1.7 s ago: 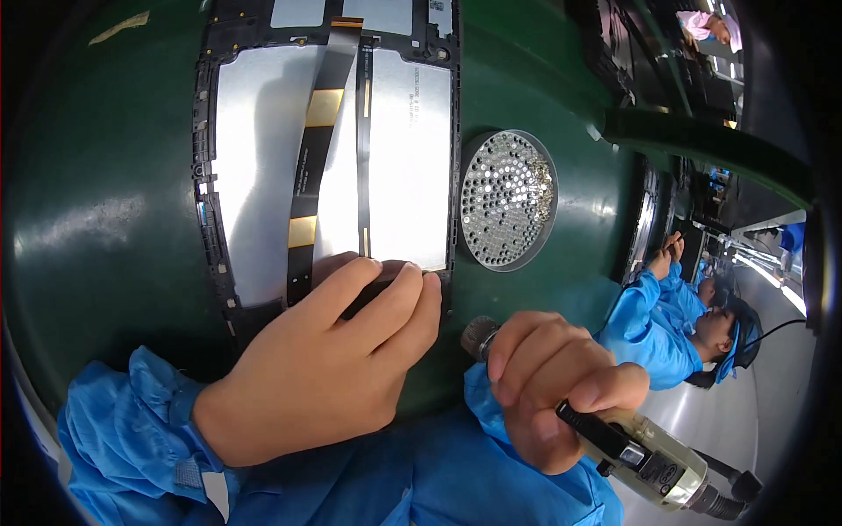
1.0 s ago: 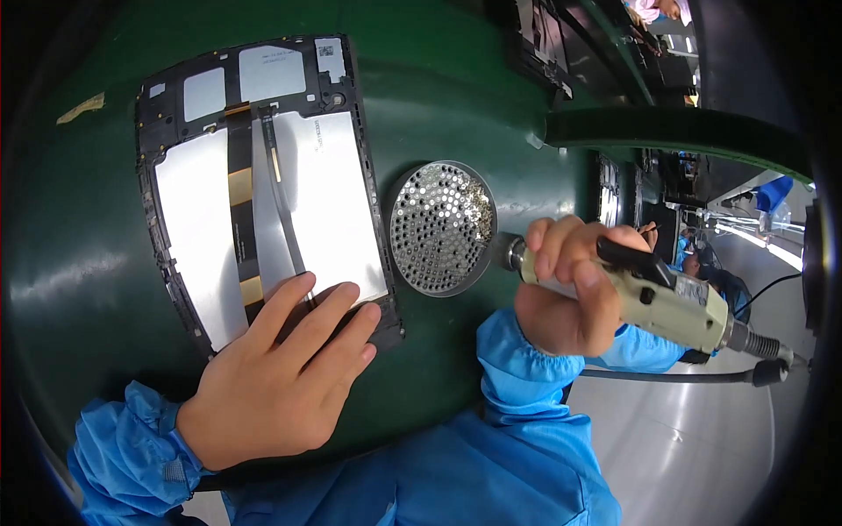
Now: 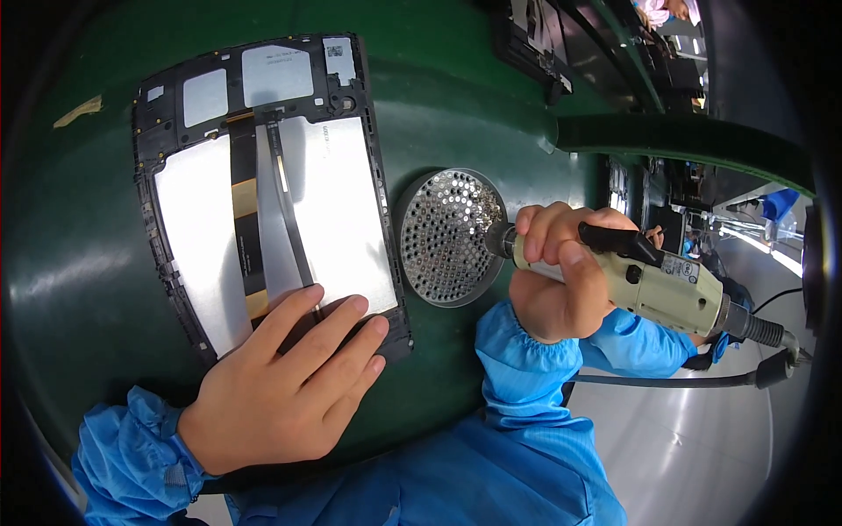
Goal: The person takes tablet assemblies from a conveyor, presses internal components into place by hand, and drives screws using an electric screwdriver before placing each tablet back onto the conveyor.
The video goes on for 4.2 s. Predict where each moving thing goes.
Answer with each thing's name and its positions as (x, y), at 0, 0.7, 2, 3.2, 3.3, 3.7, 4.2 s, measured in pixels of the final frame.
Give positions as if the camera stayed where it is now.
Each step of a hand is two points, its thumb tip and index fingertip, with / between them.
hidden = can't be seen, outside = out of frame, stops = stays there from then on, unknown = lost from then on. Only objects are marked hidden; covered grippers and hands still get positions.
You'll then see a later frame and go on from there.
electric screwdriver: (634, 281) (633, 274) (558, 518) (636, 422) (651, 399) (660, 350) (645, 283)
open tablet assembly: (266, 197) hidden (248, 243) (242, 300) (253, 300) (271, 311) (163, 90)
right hand: (572, 255)/(609, 211) (573, 248)/(607, 207) (449, 480)/(515, 470) (601, 410)/(654, 368) (618, 385)/(666, 344) (628, 333)/(663, 290) (613, 269)/(636, 224)

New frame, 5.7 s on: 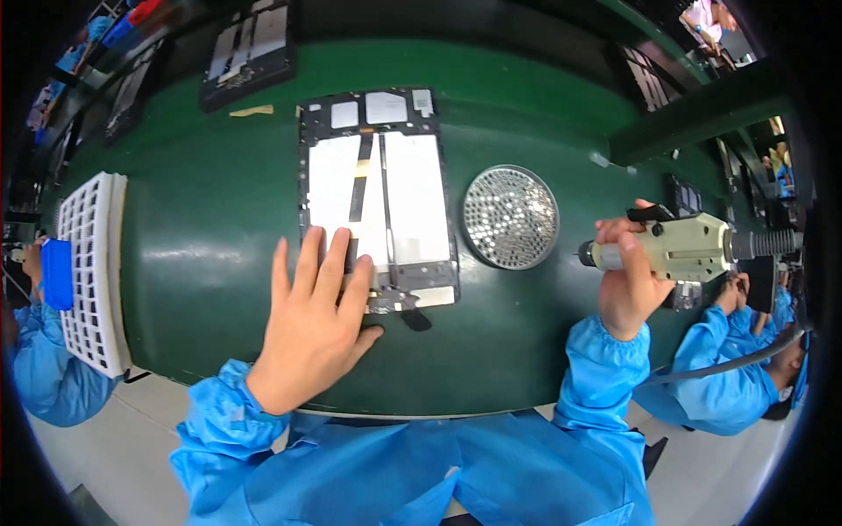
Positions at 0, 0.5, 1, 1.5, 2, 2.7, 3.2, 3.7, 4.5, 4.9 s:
electric screwdriver: (671, 250) (672, 244) (672, 246) (642, 207) (635, 204) (633, 205) (609, 299) (559, 299) (634, 243) (641, 205)
open tablet assembly: (375, 200) (380, 209) (379, 196) (377, 194) (383, 187) (382, 180) (382, 178) (379, 181) (376, 177) (386, 174)
left hand: (359, 324)/(361, 264) (414, 323)/(429, 298) (414, 327)/(419, 298) (428, 330)/(416, 301) (430, 317)/(430, 300) (444, 302)/(446, 289) (433, 303)/(448, 288) (439, 307)/(445, 291) (428, 305)/(446, 292) (429, 301)/(451, 291)
right hand: (621, 236)/(641, 200) (630, 232)/(645, 200) (634, 236)/(648, 195) (586, 201)/(605, 159) (584, 205)/(602, 163) (582, 207)/(597, 167) (564, 312)/(603, 260) (501, 320)/(537, 270) (590, 249)/(623, 195) (587, 195)/(608, 158)

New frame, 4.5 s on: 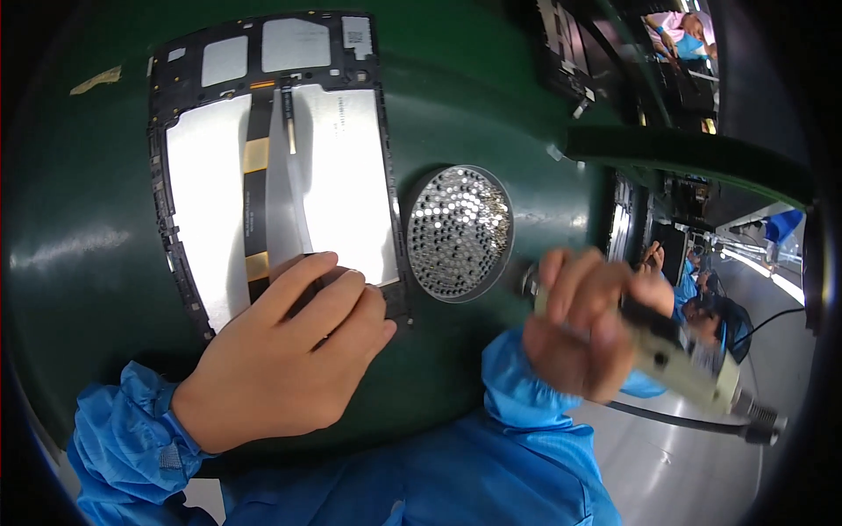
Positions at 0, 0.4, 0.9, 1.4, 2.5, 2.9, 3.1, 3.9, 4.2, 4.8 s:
electric screwdriver: (651, 348) (640, 265) (633, 253) (663, 312) (556, 444) (643, 394) (696, 352) (647, 294) (616, 292) (610, 284)
open tablet assembly: (274, 178) (295, 171) (304, 171) (297, 187) (308, 179) (293, 177) (278, 182) outside outside outside
open tablet assembly: (563, 46) (563, 46) (563, 46) (563, 46) (563, 46) (563, 46) (563, 46) (563, 46) outside (624, 31)
left hand: (355, 345)/(377, 328) (355, 339)/(383, 325) (362, 335)/(390, 321) (356, 348)/(367, 337) (376, 330)/(382, 316) (358, 343)/(361, 330) (345, 350)/(347, 338) (265, 30)/outside (449, 52)/(477, 3) (330, 46)/outside
right hand: (598, 335)/(648, 279) (578, 231)/(614, 193) (569, 222)/(604, 184) (638, 303)/(677, 247) (445, 412)/(493, 387) (594, 384)/(644, 345) (671, 323)/(712, 283) (611, 267)/(635, 247) (572, 263)/(601, 252) (573, 264)/(600, 243)

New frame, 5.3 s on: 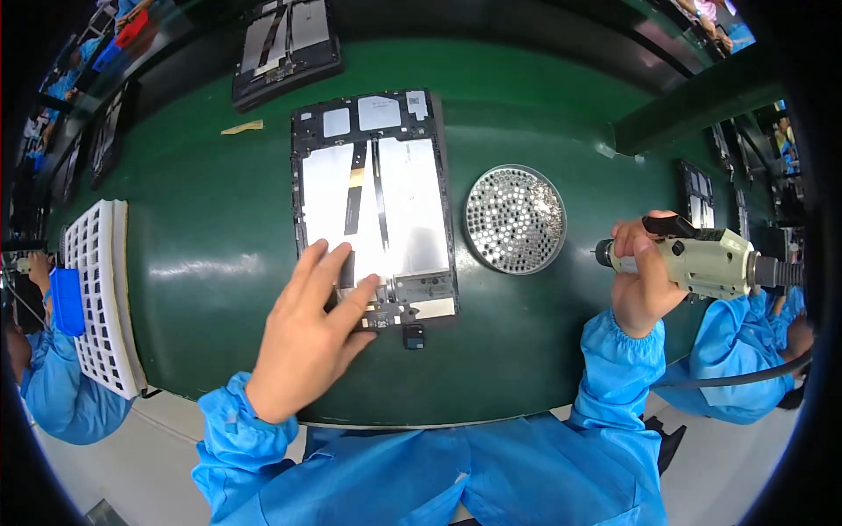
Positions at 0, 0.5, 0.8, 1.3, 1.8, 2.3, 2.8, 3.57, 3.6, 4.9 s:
electric screwdriver: (687, 260) (691, 262) (688, 246) (640, 171) (626, 168) (629, 172) (614, 314) (523, 342) (525, 342) (692, 171)
open tablet assembly: (374, 210) (378, 211) (379, 197) (373, 193) (374, 204) (377, 204) (375, 199) (380, 209) (380, 209) (379, 194)
left hand: (355, 335)/(370, 284) (405, 352)/(426, 336) (418, 345)/(426, 328) (423, 321)/(441, 297) (429, 341)/(441, 301) (435, 341)/(443, 313) (436, 325)/(443, 307) (436, 328)/(440, 313) (436, 328)/(440, 312) (423, 339)/(444, 314)
right hand: (643, 238)/(655, 209) (644, 242)/(657, 211) (637, 225)/(657, 194) (577, 176)/(597, 135) (572, 176)/(591, 134) (571, 176)/(592, 136) (568, 323)/(620, 264) (470, 354)/(506, 310) (467, 354)/(507, 311) (653, 167)/(664, 104)

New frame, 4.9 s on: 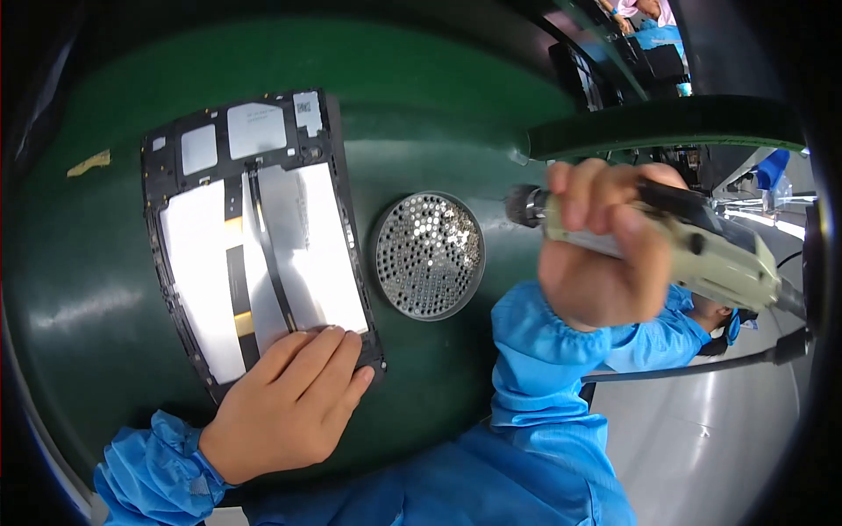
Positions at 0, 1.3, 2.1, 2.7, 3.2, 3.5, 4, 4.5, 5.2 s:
electric screwdriver: (671, 243) (584, 205) (586, 207) (567, 419) (501, 485) (511, 484) (523, 469) (523, 462) (627, 336)
open tablet assembly: (257, 243) (250, 241) (250, 242) (267, 247) (280, 268) (280, 270) (296, 260) (295, 245) (242, 263)
left hand: (341, 398)/(360, 372) (340, 397)/(363, 380) (343, 396)/(364, 378) (344, 391)/(352, 375) (362, 387)/(360, 374) (365, 388)/(362, 378) (373, 381)/(372, 372) (371, 374)/(372, 363) (345, 391)/(346, 380)
right hand: (628, 230)/(650, 158) (506, 205)/(538, 155) (504, 207)/(539, 155) (521, 426)/(577, 379) (426, 467)/(466, 439) (423, 463)/(464, 440) (432, 458)/(479, 425) (428, 441)/(462, 413) (589, 324)/(618, 280)

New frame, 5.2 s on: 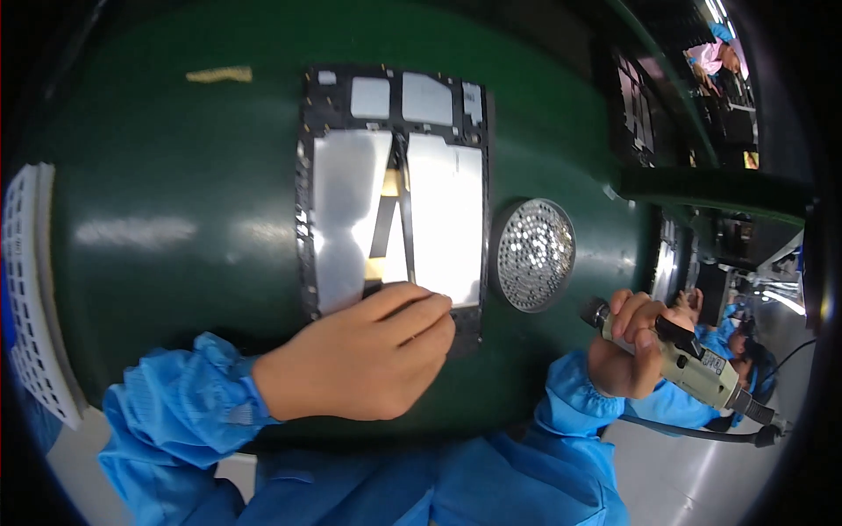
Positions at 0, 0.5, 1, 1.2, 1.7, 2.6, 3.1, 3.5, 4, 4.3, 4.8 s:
electric screwdriver: (678, 358) (662, 350) (661, 350) (661, 351) (652, 353) (654, 351) (655, 336) (654, 338) (662, 329) (683, 309) (676, 308)
open tablet assembly: (395, 208) (403, 117) outside outside stops
round metal screw tray: (534, 254) (534, 254) (534, 254) (534, 254) (542, 263) (565, 272) (569, 274) (581, 279) (611, 298) stops
left hand: (425, 360)/(430, 350) (381, 263)/(415, 233) (285, 56)/(315, 11) (469, 193)/(493, 142) (537, 212)/(538, 202) (538, 214)/(535, 208) (540, 221)/(535, 211) (547, 220)/(541, 205) (536, 262)/(550, 218) (528, 291)/(547, 238) (549, 299)/(560, 248)
right hand: (649, 342)/(679, 309) (628, 326)/(650, 305) (621, 322)/(651, 310) (619, 319)/(649, 309) (612, 319)/(638, 308) (613, 319)/(639, 309) (617, 309)/(640, 302) (616, 311)/(639, 302) (633, 307)/(650, 289) (657, 289)/(671, 270) (642, 286)/(664, 266)

